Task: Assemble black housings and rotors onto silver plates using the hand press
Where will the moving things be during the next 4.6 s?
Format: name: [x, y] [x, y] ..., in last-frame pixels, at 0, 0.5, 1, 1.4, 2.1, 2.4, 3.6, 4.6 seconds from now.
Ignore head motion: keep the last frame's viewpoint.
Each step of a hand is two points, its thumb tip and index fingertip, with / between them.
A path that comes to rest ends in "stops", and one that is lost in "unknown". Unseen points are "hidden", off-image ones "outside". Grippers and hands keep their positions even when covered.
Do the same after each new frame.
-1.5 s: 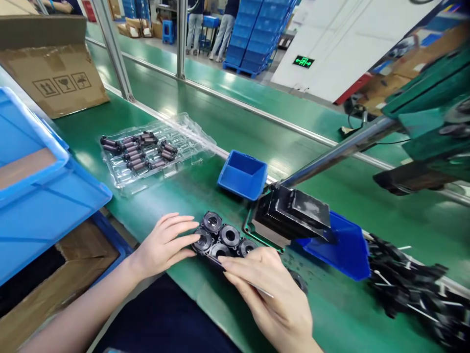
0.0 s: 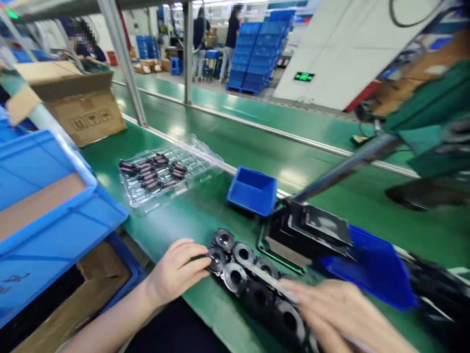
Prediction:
metal tweezers: hidden [433, 286] [425, 281] [408, 350] [297, 294] [302, 305] [432, 283] outside

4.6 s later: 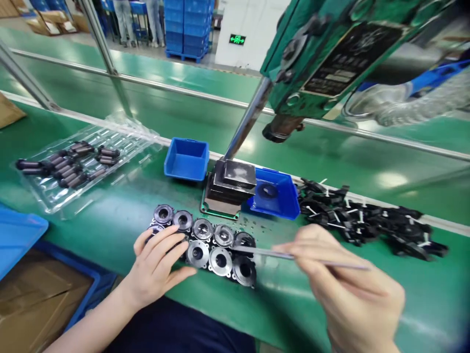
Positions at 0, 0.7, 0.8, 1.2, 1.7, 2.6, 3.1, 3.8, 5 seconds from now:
metal tweezers: [301, 258] [241, 254] [237, 254] [249, 275] [308, 202] [323, 228] [270, 273] [289, 274] [297, 195]
left hand: [191, 263]/[187, 246] [185, 264]/[192, 262] [186, 263]/[192, 262] [185, 261]/[192, 262] [178, 257]/[191, 257] [192, 265]/[196, 260] [207, 272]/[217, 267] [205, 270]/[215, 268] [204, 266]/[214, 265]
right hand: [291, 254]/[288, 252] [238, 257]/[229, 253] [234, 254]/[226, 249] [243, 271]/[230, 269] [308, 204]/[302, 200] [323, 228]/[322, 229] [266, 273]/[260, 271] [274, 270]/[267, 268] [289, 194]/[283, 194]

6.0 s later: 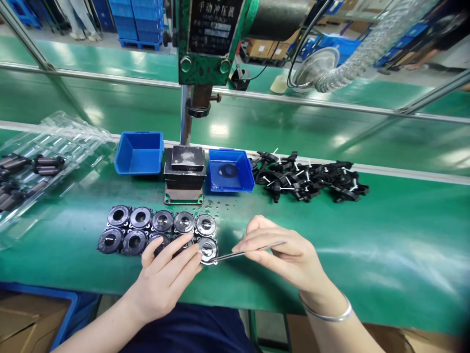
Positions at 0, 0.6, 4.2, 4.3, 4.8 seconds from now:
metal tweezers: [246, 252] [244, 236] hidden hidden hidden
bunch of dark cylindrical rotors: [41, 165] [41, 165] [125, 231] [134, 234] [144, 246]
left hand: [195, 266]/[202, 258] [195, 266]/[203, 261] [118, 254]/[124, 206] [133, 258]/[134, 206] [150, 261]/[144, 209]
right hand: [245, 253]/[240, 254] [242, 239]/[235, 237] [176, 248]/[169, 210] [163, 256]/[155, 218] [194, 232]/[192, 219]

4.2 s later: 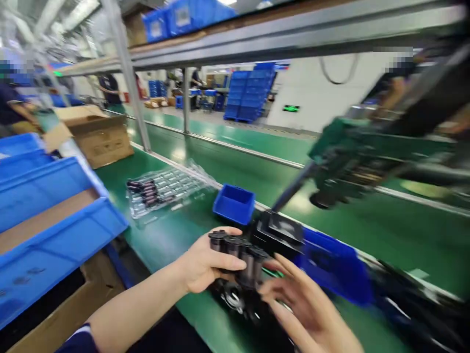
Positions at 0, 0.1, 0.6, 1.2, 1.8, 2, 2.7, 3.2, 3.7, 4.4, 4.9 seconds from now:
bunch of dark cylindrical rotors: [236, 255] [240, 262] [244, 278] [247, 275] [224, 250] [230, 260] [210, 245] [219, 262] [192, 238] [183, 229] [188, 234]
left hand: [249, 271]/[239, 236] [256, 282]/[244, 239] [262, 295]/[247, 246] [265, 291]/[248, 245] [246, 263]/[231, 239] [249, 276]/[235, 242] [230, 254]/[216, 233] [236, 282]/[232, 249] [205, 242]/[202, 220] [193, 230]/[188, 216] [194, 236]/[190, 222]
right hand: [279, 303]/[279, 262] [268, 299]/[269, 262] [312, 301]/[310, 287] [283, 319]/[295, 281] [281, 287]/[270, 268] [267, 291]/[261, 259] [256, 270]/[252, 257] [245, 264]/[242, 254] [231, 259]/[224, 245] [219, 243]/[222, 234] [209, 250]/[203, 218]

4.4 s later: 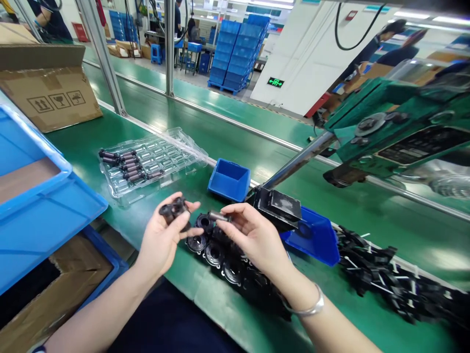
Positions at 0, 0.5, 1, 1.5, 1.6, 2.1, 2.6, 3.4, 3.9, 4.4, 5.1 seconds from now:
bunch of dark cylindrical rotors: [174, 211] [181, 216] [157, 207] [203, 235] [199, 235] [225, 252] hidden hidden hidden hidden hidden
dark cylindrical rotor: hidden hidden hidden hidden hidden hidden hidden [201, 186] [314, 275] [292, 292] hidden
dark cylindrical rotor: hidden hidden hidden hidden hidden hidden hidden hidden [241, 242] [264, 278] [259, 278]
black housing with silver plate: hidden hidden hidden hidden hidden hidden hidden hidden hidden [295, 268] [278, 253]
left hand: [188, 212]/[179, 195] [189, 219]/[182, 202] [170, 203]/[165, 193] [210, 242]/[208, 213] [209, 237]/[208, 229] [221, 256]/[235, 247] [201, 213]/[201, 196] [202, 192]/[203, 172] [260, 251]/[261, 245] [263, 284]/[287, 280] [222, 272]/[233, 226]
right hand: [218, 224]/[220, 213] [205, 231]/[199, 198] [202, 238]/[199, 224] [218, 238]/[212, 226] [240, 231]/[239, 215] [244, 278]/[237, 263] [248, 288]/[238, 263] [277, 274]/[273, 248] [325, 280]/[329, 264] [291, 303]/[291, 284] [254, 294]/[273, 252]

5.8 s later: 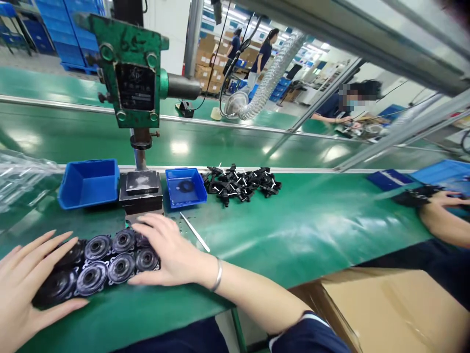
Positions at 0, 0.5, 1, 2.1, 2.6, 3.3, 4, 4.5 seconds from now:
black housing with silver plate: [147, 260] hidden hidden [175, 276] [176, 279] [174, 286] [128, 183] [134, 176]
black plastic pump cover: hidden [223, 190] [231, 197] [180, 261] [178, 272] [179, 277] [127, 174] [134, 169]
black housing with silver plate: [59, 286] hidden hidden [58, 296] stops
black housing with silver plate: [72, 253] hidden hidden [65, 262] [65, 262] [65, 262] hidden hidden
right hand: [132, 281]/[136, 225] [221, 201]/[216, 201] [226, 203]/[224, 202] [182, 257]/[181, 253] [179, 280]/[174, 263] [180, 282]/[179, 260] [209, 26]/outside unknown

